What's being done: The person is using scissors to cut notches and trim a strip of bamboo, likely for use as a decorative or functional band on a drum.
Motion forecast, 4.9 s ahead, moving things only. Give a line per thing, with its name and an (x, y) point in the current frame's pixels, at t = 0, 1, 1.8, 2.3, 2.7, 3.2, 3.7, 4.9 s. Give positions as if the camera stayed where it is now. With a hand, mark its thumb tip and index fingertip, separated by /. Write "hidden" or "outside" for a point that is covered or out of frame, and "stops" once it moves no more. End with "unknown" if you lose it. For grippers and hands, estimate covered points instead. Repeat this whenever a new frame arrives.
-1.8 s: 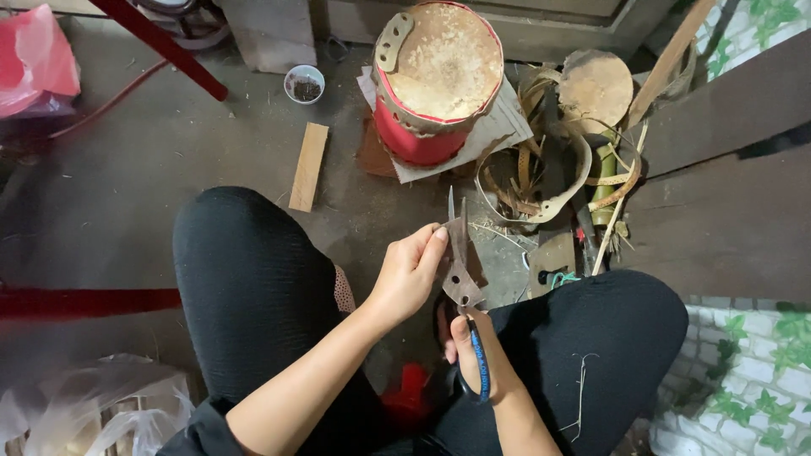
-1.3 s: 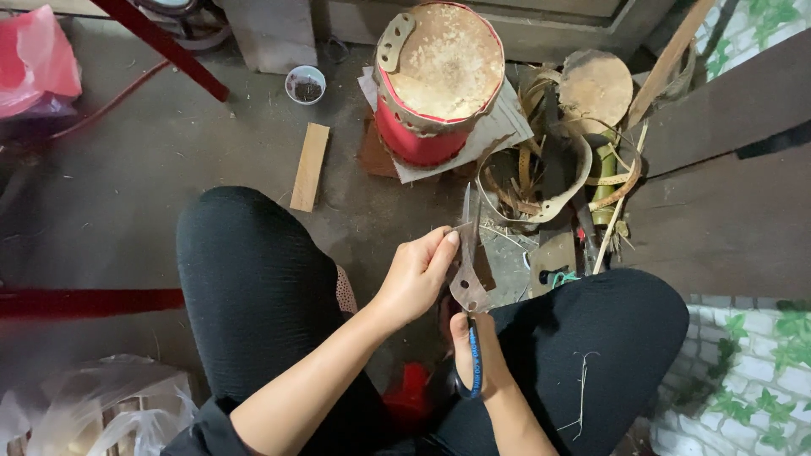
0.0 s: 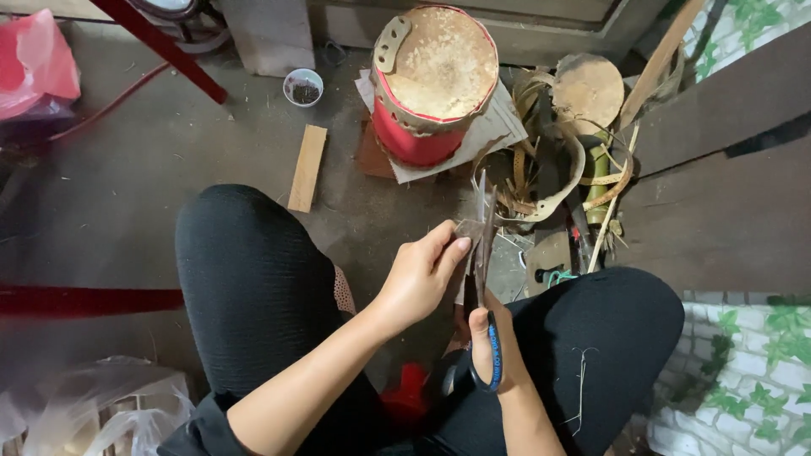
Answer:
blue-handled scissors: (482, 289) (507, 293) (475, 300) (474, 303) (471, 301) (475, 302) (467, 310) (464, 308)
short curved strip with three holes: (464, 257) (448, 239) (444, 244) (442, 247) (438, 247) stops
left hand: (463, 246)/(456, 254) (452, 228)/(443, 243) (447, 252)/(442, 260) (443, 255)/(444, 262) (440, 257)/(442, 262) (442, 265)/(441, 268) (437, 267)/(434, 269) (435, 264)/(437, 268)
right hand: (476, 310)/(455, 277) (506, 322)/(484, 327) (487, 328)/(455, 332) (480, 326)/(449, 322) (478, 324)/(456, 326) (479, 330)/(466, 342) (485, 333)/(454, 340) (475, 333)/(450, 338)

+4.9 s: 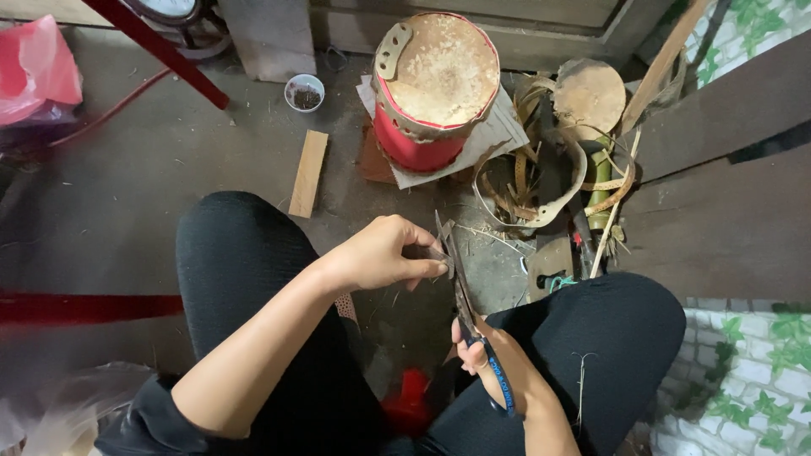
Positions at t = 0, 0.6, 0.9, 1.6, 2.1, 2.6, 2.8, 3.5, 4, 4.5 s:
blue-handled scissors: (465, 314) (466, 312) (463, 314) (461, 317) (475, 312) (491, 289) (482, 274) (454, 249) (447, 248) (444, 255)
short curved strip with three holes: (437, 257) (439, 256) (438, 255) (436, 265) (442, 297) (407, 199) (391, 177) (403, 94) (406, 104) (402, 103)
left hand: (436, 271)/(437, 274) (437, 272)/(437, 274) (436, 270)/(435, 272) (434, 278)/(427, 280) (440, 313)/(432, 312) (399, 205)/(407, 204) (380, 169)/(391, 164) (385, 83)/(383, 87) (386, 92)/(385, 98) (383, 93)/(382, 100)
right hand: (476, 339)/(451, 344) (478, 340)/(451, 340) (475, 341)/(454, 350) (468, 346)/(454, 353) (484, 344)/(465, 353) (496, 296)/(470, 321) (488, 275)/(460, 306) (460, 242)/(438, 281) (451, 239)/(433, 281) (448, 240)/(431, 282)

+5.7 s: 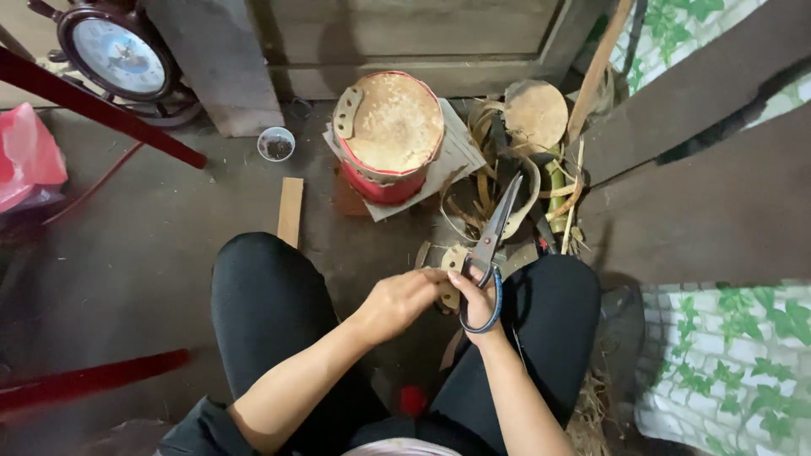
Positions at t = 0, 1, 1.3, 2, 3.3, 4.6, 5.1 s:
blue-handled scissors: (483, 260) (425, 289) (424, 287) (426, 291) (433, 284) (446, 275) (430, 284)
short curved strip with three holes: (450, 276) (414, 248) (413, 251) (416, 255) (414, 261) (420, 255) (410, 247)
left hand: (445, 292)/(444, 293) (406, 227)/(408, 236) (407, 233)/(412, 238) (409, 238)/(410, 242) (415, 240)/(413, 251) (417, 252)/(424, 261) (403, 233)/(414, 243)
right hand: (451, 266)/(455, 276) (433, 286)/(404, 307) (428, 286)/(408, 313) (428, 286)/(420, 325) (429, 287)/(421, 294) (445, 280)/(438, 302) (436, 290)/(422, 309)

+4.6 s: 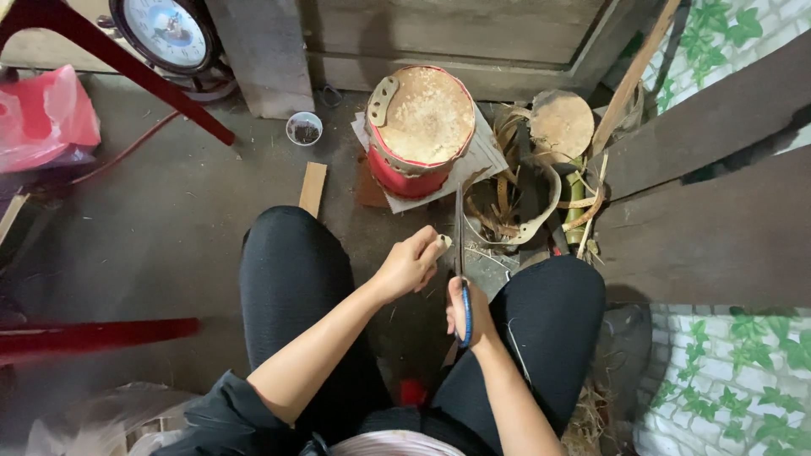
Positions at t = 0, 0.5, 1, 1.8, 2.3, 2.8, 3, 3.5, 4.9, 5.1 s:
blue-handled scissors: (460, 272) (443, 280) stops
short curved strip with three holes: (438, 248) (430, 239) (435, 238) (433, 235) (433, 236) (435, 234) (435, 239) (435, 239) (420, 239) (418, 239)
left hand: (436, 245)/(442, 255) (425, 225)/(434, 235) (431, 231)/(441, 243) (429, 228)/(433, 244) (428, 231)/(433, 247) (430, 229)/(433, 245) (433, 231)/(435, 246) (433, 233)/(436, 246) (423, 242)/(422, 246) (419, 244)/(421, 247)
right hand: (459, 276)/(449, 298) (449, 285)/(433, 304) (448, 283)/(438, 308) (443, 288)/(430, 280) (445, 288)/(431, 283) (447, 285)/(437, 306) (452, 286)/(433, 305) (445, 287)/(435, 284) (450, 294)/(439, 309) (445, 298)/(440, 310)

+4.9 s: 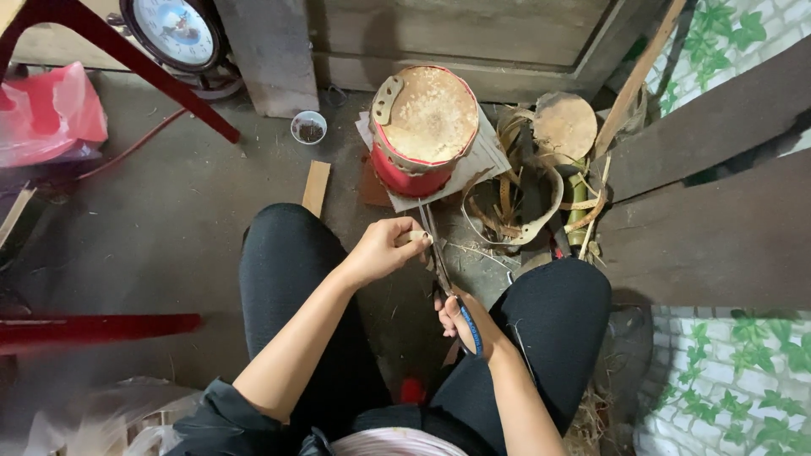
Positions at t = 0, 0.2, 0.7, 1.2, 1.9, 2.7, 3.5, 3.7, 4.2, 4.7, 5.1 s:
blue-handled scissors: (445, 284) (445, 284) (442, 284) (479, 266) (494, 264) (497, 265) (491, 262) (487, 257) (470, 253) stops
short curved strip with three holes: (419, 239) (418, 240) (415, 243) (407, 226) (439, 262) (441, 264) (372, 127) (379, 133) (393, 140) (391, 136) (391, 133)
left hand: (422, 243)/(421, 246) (418, 245)/(420, 247) (415, 248)/(417, 251) (405, 225)/(412, 203) (434, 254)/(449, 248) (423, 253)/(426, 252) (371, 135)/(371, 143) (375, 139)/(368, 138) (379, 137)/(377, 144) (376, 138)/(373, 148) (377, 132)/(362, 128)
right hand: (448, 295)/(437, 310) (443, 299)/(438, 311) (437, 294)/(437, 307) (461, 271)/(454, 293) (458, 273)/(467, 277) (450, 277)/(467, 281) (453, 267)/(467, 278) (449, 263)/(463, 273) (436, 261)/(451, 271) stops

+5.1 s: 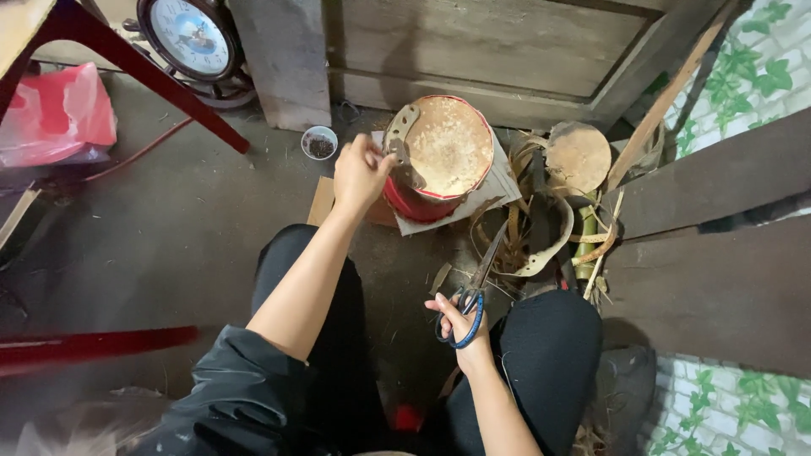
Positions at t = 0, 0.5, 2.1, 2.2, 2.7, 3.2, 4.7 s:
blue-handled scissors: (474, 289) (471, 289) (414, 351) (413, 354) (411, 345) (410, 348) (460, 313)
left hand: (390, 160)/(375, 156) (418, 184)/(401, 129) (417, 329)/(418, 336) (416, 330)/(417, 336) (415, 336)/(419, 341) (425, 345)/(420, 348) (449, 286)/(436, 273)
right hand: (442, 299)/(451, 305) (439, 295)/(450, 306) (575, 322)/(597, 316) (572, 334)/(597, 320) outside outside (441, 322)/(440, 316)

